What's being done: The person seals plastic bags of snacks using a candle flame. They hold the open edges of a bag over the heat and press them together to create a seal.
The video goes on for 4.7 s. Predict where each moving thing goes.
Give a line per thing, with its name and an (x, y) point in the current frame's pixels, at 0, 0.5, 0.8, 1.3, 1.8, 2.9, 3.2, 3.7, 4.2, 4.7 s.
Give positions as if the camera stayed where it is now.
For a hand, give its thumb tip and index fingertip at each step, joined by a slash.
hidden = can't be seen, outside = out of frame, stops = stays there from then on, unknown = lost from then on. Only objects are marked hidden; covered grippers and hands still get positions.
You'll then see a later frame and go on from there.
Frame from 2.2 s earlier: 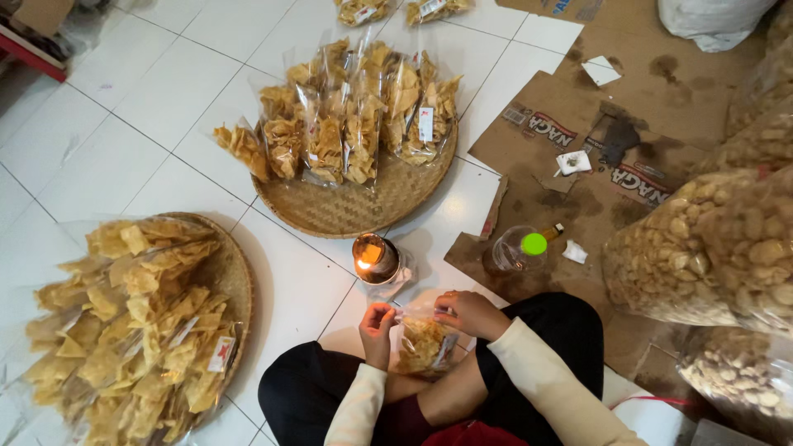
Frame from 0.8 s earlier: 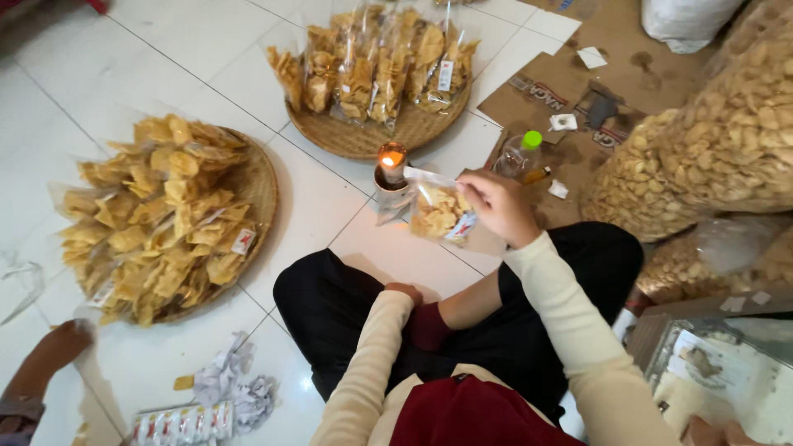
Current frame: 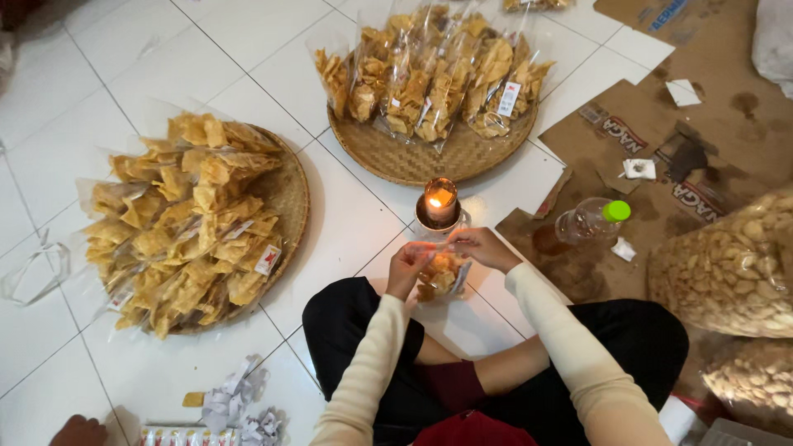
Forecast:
clear plastic bag of chips with label: (440, 273) (448, 294) (449, 295) (468, 285) (474, 268) (472, 261) (472, 260) (468, 262) stops
lit candle lamp in a white mug: (439, 208) (441, 210) (449, 215) (473, 211) stops
left hand: (430, 258)/(428, 249) (436, 263)/(434, 264) (436, 263)/(434, 264) (465, 256)/(465, 252) (470, 240)/(470, 237) (467, 231)/(467, 228) (463, 231)/(465, 229) (456, 234)/(457, 232) (453, 234)/(453, 234) (449, 235)/(449, 234)
right hand: (454, 247)/(450, 245) (456, 241)/(467, 225) (479, 232)/(480, 221) (514, 229)/(514, 222) (489, 238)/(489, 238) (492, 229)/(491, 229) (490, 230)/(489, 230) stops

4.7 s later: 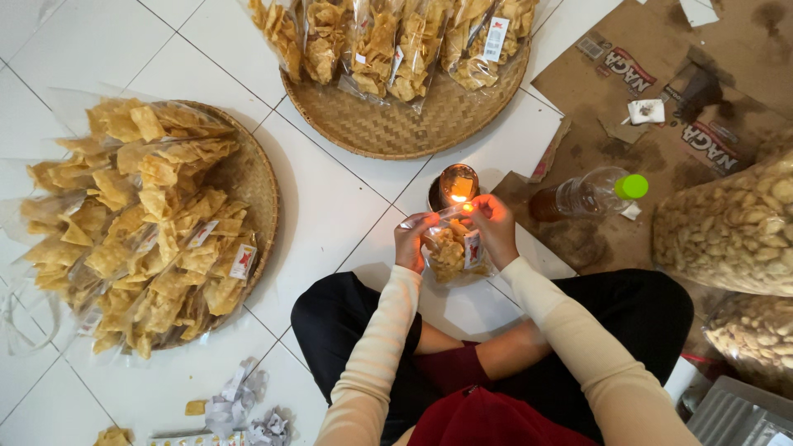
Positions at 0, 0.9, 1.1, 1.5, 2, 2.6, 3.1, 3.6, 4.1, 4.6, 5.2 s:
clear plastic bag of chips with label: (451, 245) (448, 245) (448, 244) (445, 245) (448, 247) (461, 242) (468, 254) (467, 265) (459, 289) (553, 195) outside
left hand: (432, 218)/(432, 216) (431, 221)/(430, 217) (429, 222)/(427, 218) (424, 223)/(423, 220) (425, 222)/(424, 219) (441, 216)/(442, 213) (462, 230)/(459, 227) (465, 244)/(464, 240) (448, 268)/(449, 269) (357, 218)/(383, 220) (370, 217)/(390, 211)
right hand: (471, 209)/(472, 207) (474, 208)/(472, 206) (473, 208)/(471, 206) (472, 211)/(469, 207) (474, 211)/(473, 209) (491, 204)/(492, 203) (481, 227)/(489, 220) (481, 248)/(483, 241) (487, 288)/(494, 282) (602, 141)/(595, 151) (460, 15)/(451, 9)

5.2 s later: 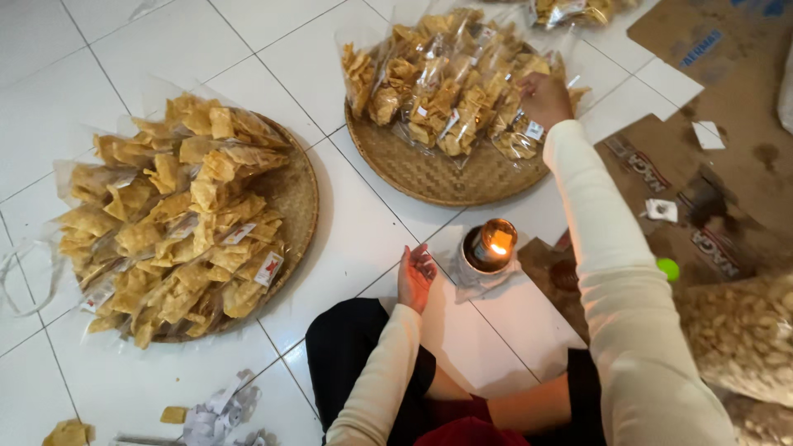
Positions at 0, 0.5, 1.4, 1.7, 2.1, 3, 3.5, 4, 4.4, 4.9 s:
clear plastic bag of chips with label: hidden (508, 101) (525, 281) (512, 333) (508, 320) (502, 321) (500, 322) (485, 303) (493, 318) (492, 317)
left hand: (404, 250)/(424, 248) (409, 240)/(425, 240) (461, 293)/(451, 263) (502, 361)/(484, 290) (504, 340)/(494, 294) (503, 344)/(492, 298) (502, 344)/(493, 298) (483, 332)/(476, 283) (499, 364)/(494, 288) (491, 355)/(481, 279)
right hand: (527, 90)/(519, 84) (482, 94)/(499, 66) (552, 282)/(545, 267) (525, 355)/(532, 342) (540, 327)/(542, 306) (520, 317)/(523, 309) (519, 324)/(531, 321) (511, 353)/(513, 274) (495, 363)/(503, 278) (502, 353)/(501, 294)

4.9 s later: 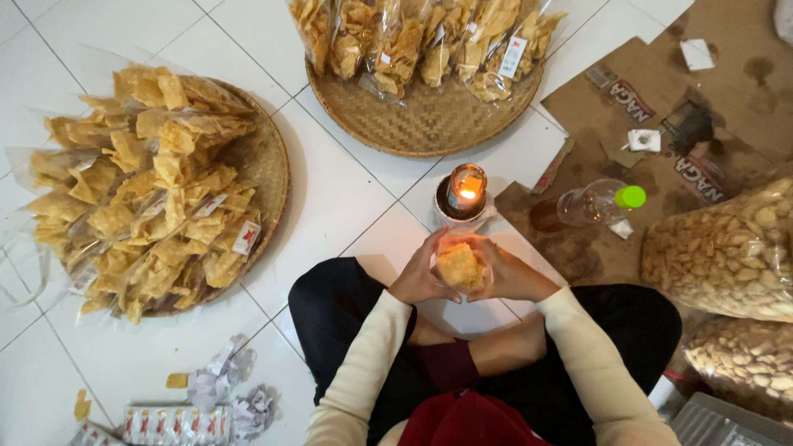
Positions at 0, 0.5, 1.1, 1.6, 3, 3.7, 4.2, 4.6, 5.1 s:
clear plastic bag of chips with label: (460, 265) (462, 269) (461, 264) (455, 261) (471, 275) (473, 297) (458, 304) (463, 308) (457, 289)
left hand: (460, 301)/(446, 229) (467, 306)/(461, 246) (454, 271)/(455, 251) (446, 257)/(445, 232) (454, 244)/(475, 239) (462, 259)/(480, 256) (459, 265)/(473, 248) (474, 283)/(477, 276) (445, 250)/(455, 253)
right hand: (472, 299)/(468, 242) (472, 303)/(465, 242) (467, 285)/(465, 241) (460, 269)/(456, 229) (487, 259)/(487, 252) (499, 302)/(498, 300) (485, 289)/(480, 295) (490, 288)/(499, 281) (479, 261)/(474, 239)

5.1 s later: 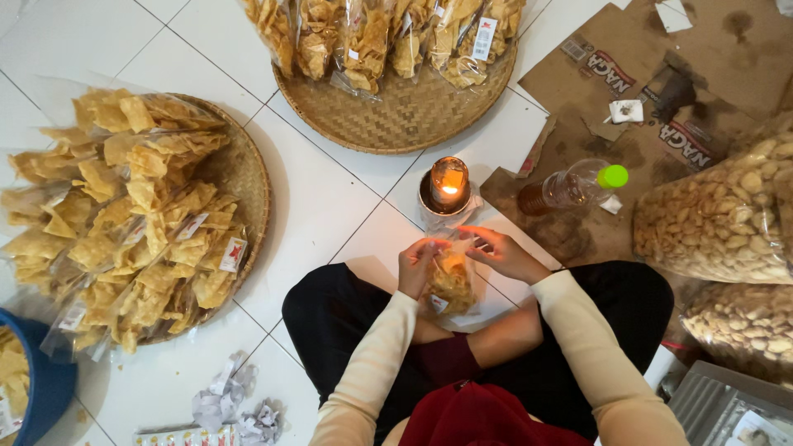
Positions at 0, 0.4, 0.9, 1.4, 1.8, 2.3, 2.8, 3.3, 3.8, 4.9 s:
clear plastic bag of chips with label: (450, 281) (449, 283) (452, 286) (464, 265) (443, 252) (451, 266) (452, 260) (448, 256) (459, 254) (466, 267)
left hand: (434, 243)/(445, 245) (424, 241)/(441, 238) (415, 244)/(436, 247) (472, 288)/(454, 238) (458, 286)/(428, 222) (450, 298)/(445, 240) (453, 285)/(443, 238) (453, 285)/(434, 224) (459, 264)/(425, 224) (457, 292)/(448, 243)
right hand: (468, 252)/(461, 230) (468, 242)/(459, 239) (483, 241)/(470, 250) (512, 228)/(494, 233) (447, 301)/(455, 228) (454, 294)/(450, 242) (456, 289)/(456, 233) (461, 278)/(451, 222) (467, 245)/(470, 238) (499, 247)/(499, 239)

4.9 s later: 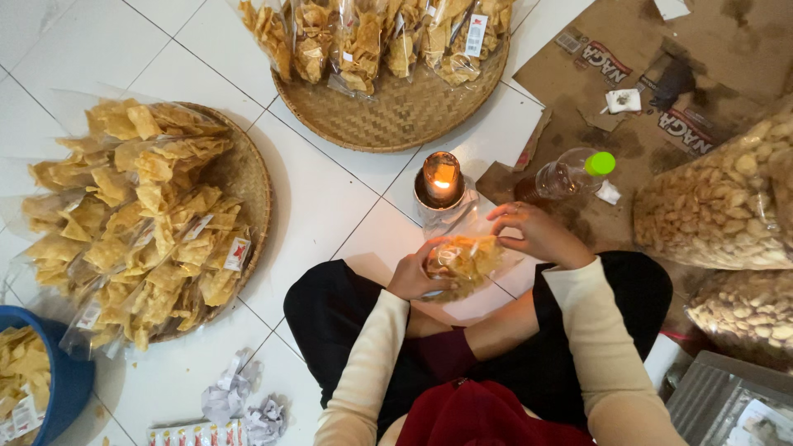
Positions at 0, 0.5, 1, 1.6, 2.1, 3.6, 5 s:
clear plastic bag of chips with label: (465, 264) (467, 268) (471, 253) (458, 273) (462, 260) (428, 278) (441, 280)
left hand: (456, 289)/(447, 240) (458, 289)/(458, 245) (459, 276)/(448, 236) (451, 286)/(455, 245) (455, 281)/(454, 238) (420, 243)/(425, 247) (422, 246)/(429, 247)
right hand: (496, 243)/(496, 235) (508, 235)/(509, 227) (504, 235)/(512, 231) (500, 261)/(481, 251) (505, 261)/(503, 253) (446, 267)/(444, 244) (466, 265)/(468, 261)

